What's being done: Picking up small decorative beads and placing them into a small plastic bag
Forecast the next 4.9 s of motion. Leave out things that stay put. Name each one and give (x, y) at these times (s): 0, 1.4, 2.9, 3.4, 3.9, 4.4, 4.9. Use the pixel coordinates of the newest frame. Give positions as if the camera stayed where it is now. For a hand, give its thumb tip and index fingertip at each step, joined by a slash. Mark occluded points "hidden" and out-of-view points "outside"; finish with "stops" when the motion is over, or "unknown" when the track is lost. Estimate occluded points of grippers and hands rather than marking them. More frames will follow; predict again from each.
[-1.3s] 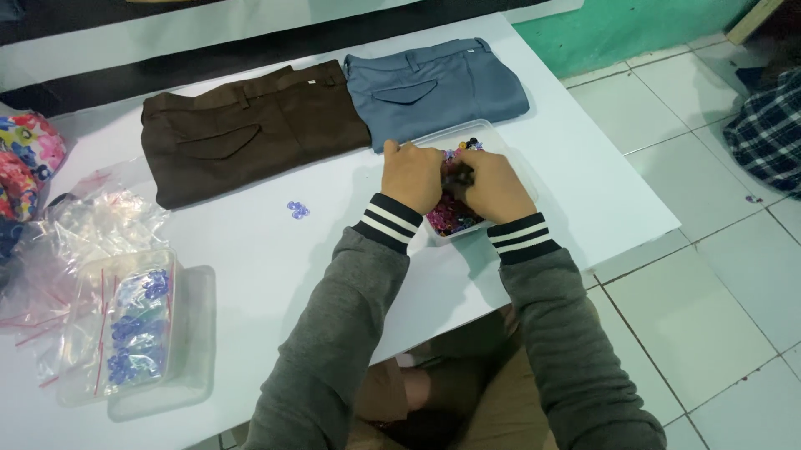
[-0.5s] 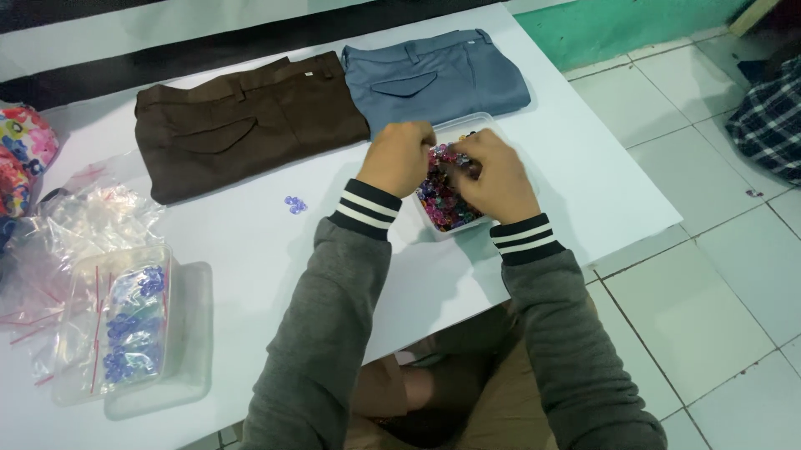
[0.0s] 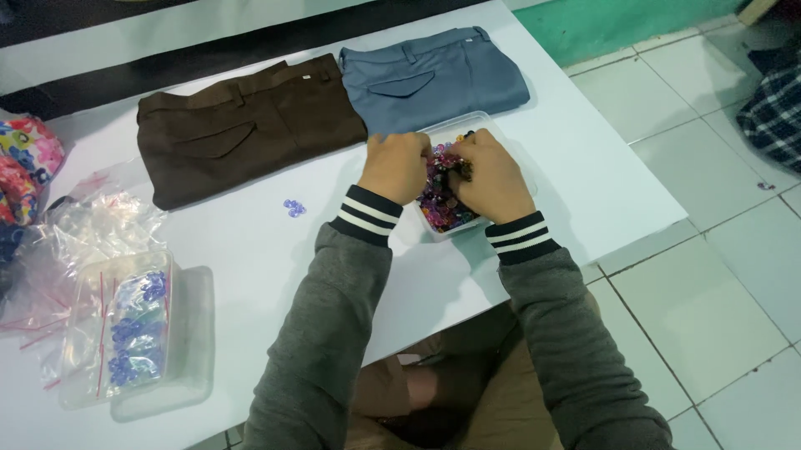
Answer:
left hand: (417, 160)/(425, 164) (423, 168)/(434, 159) (402, 154)/(404, 145) (287, 228)/(282, 219) (295, 228)/(295, 223) (278, 221)/(279, 208) (281, 221)/(278, 208)
right hand: (447, 176)/(449, 159) (460, 161)/(450, 152) (454, 146)/(455, 147) (419, 158)/(416, 147) (302, 223)/(300, 219) (313, 213)/(306, 207) (318, 215)/(314, 208)

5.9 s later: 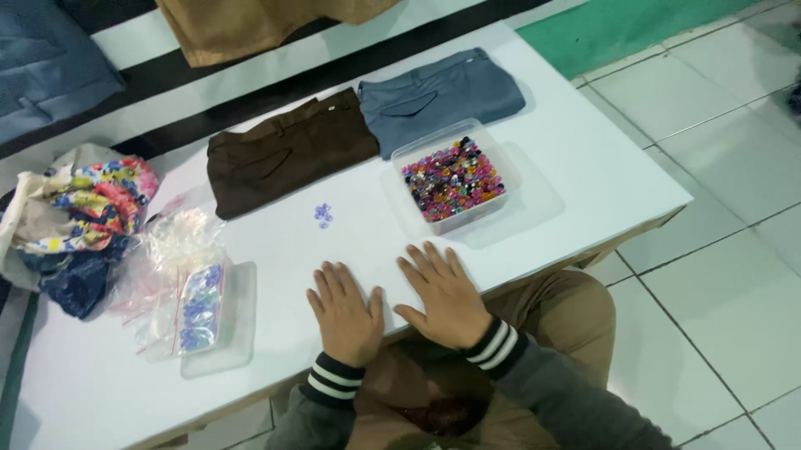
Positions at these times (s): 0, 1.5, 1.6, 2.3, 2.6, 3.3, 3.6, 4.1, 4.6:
left hand: (379, 289)/(342, 268) (411, 182)/(424, 177) (402, 179)/(419, 170) (395, 178)/(412, 164) (393, 177)/(412, 165) (399, 177)/(415, 167) (401, 176)/(414, 166) (415, 174)/(419, 159) (429, 164)/(430, 155)
right hand: (393, 309)/(400, 263) (443, 188)/(437, 180) (449, 172)/(446, 164) (453, 166)/(445, 154) (445, 177)/(436, 169) (438, 173)/(428, 162) (452, 166)/(446, 160) (449, 160)/(441, 147) (437, 157)/(432, 145)

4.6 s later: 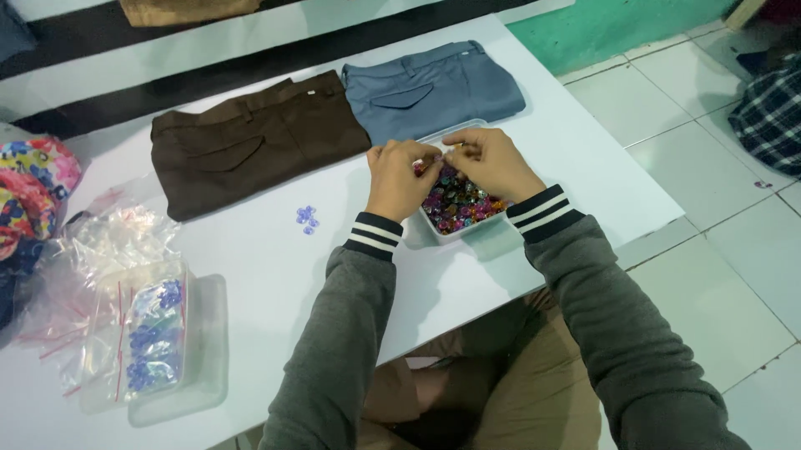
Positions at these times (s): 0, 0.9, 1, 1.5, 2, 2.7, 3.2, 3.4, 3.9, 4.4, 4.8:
left hand: (440, 165)/(441, 155) (425, 169)/(427, 163) (427, 170)/(428, 163) (427, 161)/(433, 152) (429, 163)/(434, 153) (432, 164)/(438, 154) (416, 155)/(419, 146) (395, 167)/(396, 158) (308, 254)/(307, 246) (306, 252)/(303, 239) (299, 255)/(304, 237)
right hand: (450, 157)/(443, 143) (449, 183)/(439, 179) (461, 164)/(450, 163) (457, 175)/(450, 168) (442, 182)/(438, 169) (444, 162)/(438, 155) (444, 152)/(438, 144) (444, 147)/(446, 140) (320, 239)/(316, 234) (327, 242)/(312, 230) (328, 236)/(309, 226)

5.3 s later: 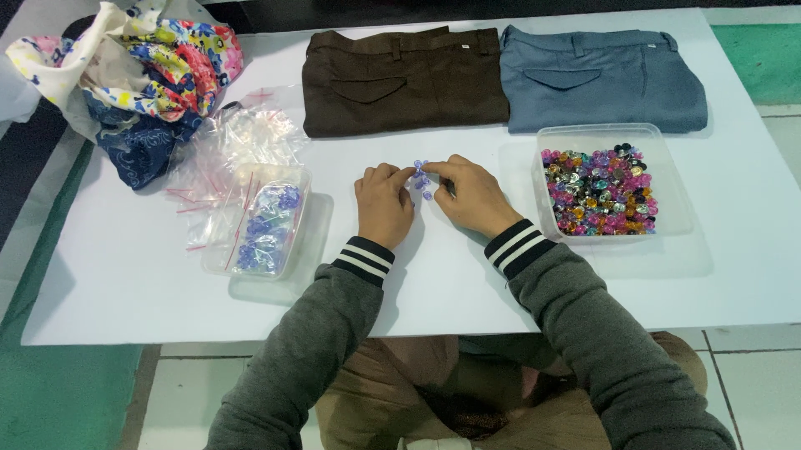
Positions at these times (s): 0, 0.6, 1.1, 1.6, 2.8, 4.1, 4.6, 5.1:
small clear zip bag: hidden hidden hidden hidden (225, 158) (147, 152) (430, 120) (419, 107)
left hand: (401, 194)/(412, 173) (394, 192)/(403, 163) (397, 187)/(410, 160) (405, 190)/(416, 171) (242, 160)/(232, 151) (141, 161)/(143, 163) (414, 118)/(414, 119) (422, 136)/(428, 125)
right hand: (442, 187)/(424, 169) (444, 190)/(431, 164) (440, 194)/(431, 166) (422, 202)/(425, 168) (435, 189)/(437, 176) (440, 185)/(437, 177) (448, 140)/(446, 140) (431, 125)/(427, 113)

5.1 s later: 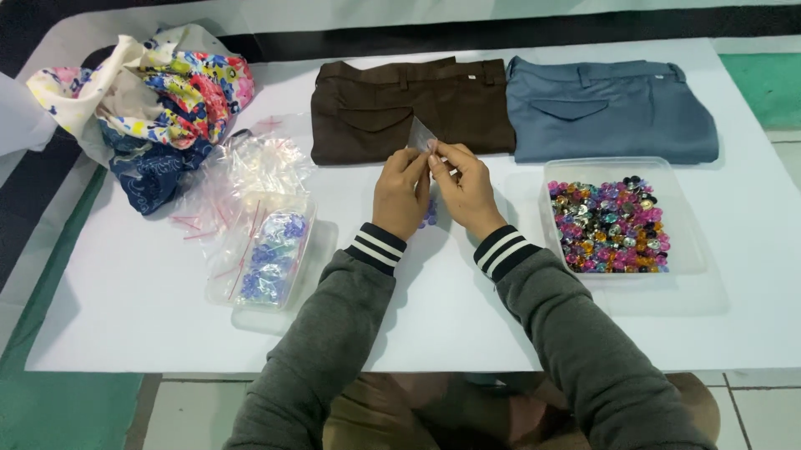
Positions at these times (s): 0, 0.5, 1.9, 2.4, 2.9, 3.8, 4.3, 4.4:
small clear zip bag: (422, 138) (405, 152) (410, 153) (405, 160) (402, 169) (409, 181) (398, 168) (398, 167)
left hand: (425, 166)/(431, 155) (431, 171)/(429, 174) (416, 167)/(408, 178) (403, 166)/(398, 180) (406, 168)/(401, 184) (429, 190)/(423, 166) (417, 174)/(401, 148) (416, 175)/(402, 147)
right hand: (433, 156)/(430, 143) (434, 160)/(424, 156) (442, 170)/(424, 164) (428, 183)/(416, 174) (430, 206)/(407, 187) (444, 209)/(413, 178) (449, 208)/(415, 191) (446, 210)/(411, 200)

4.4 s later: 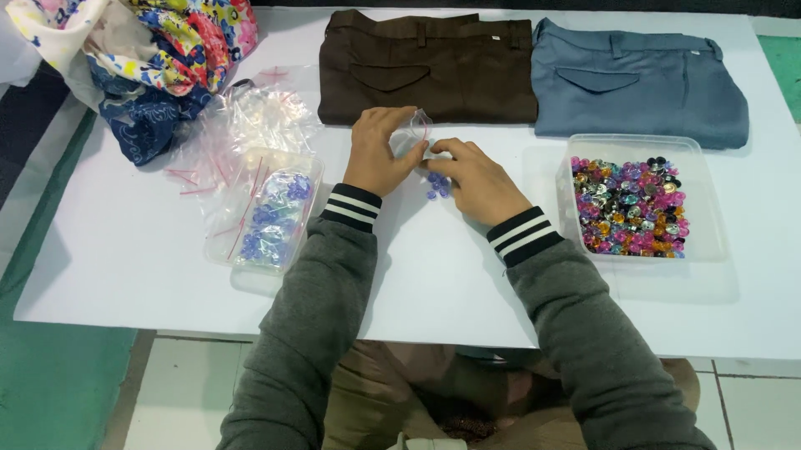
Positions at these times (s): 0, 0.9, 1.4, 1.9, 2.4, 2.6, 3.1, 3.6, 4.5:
small clear zip bag: (411, 134) (436, 147) (417, 128) (418, 132) (437, 145) (437, 146) (413, 129) (425, 134) (420, 129)
small bunch of blue-violet beads: (438, 185) (438, 185) (438, 185) (438, 185) (438, 185) (438, 185) (438, 185) (413, 148) (407, 145)
left hand: (429, 143)/(416, 111) (459, 159)/(449, 119) (439, 134)/(421, 97) (436, 142)/(419, 109) (457, 155)/(446, 117) (458, 156)/(446, 120) (436, 133)/(415, 103) (444, 143)/(430, 107) (438, 138)/(422, 102)
right hand: (458, 183)/(422, 169) (459, 132)/(453, 118) (452, 171)/(431, 163) (453, 179)/(439, 179) (466, 134)/(459, 124) (470, 135)/(453, 120) (443, 200)/(433, 179) (464, 159)/(453, 149) (420, 197)/(433, 184)

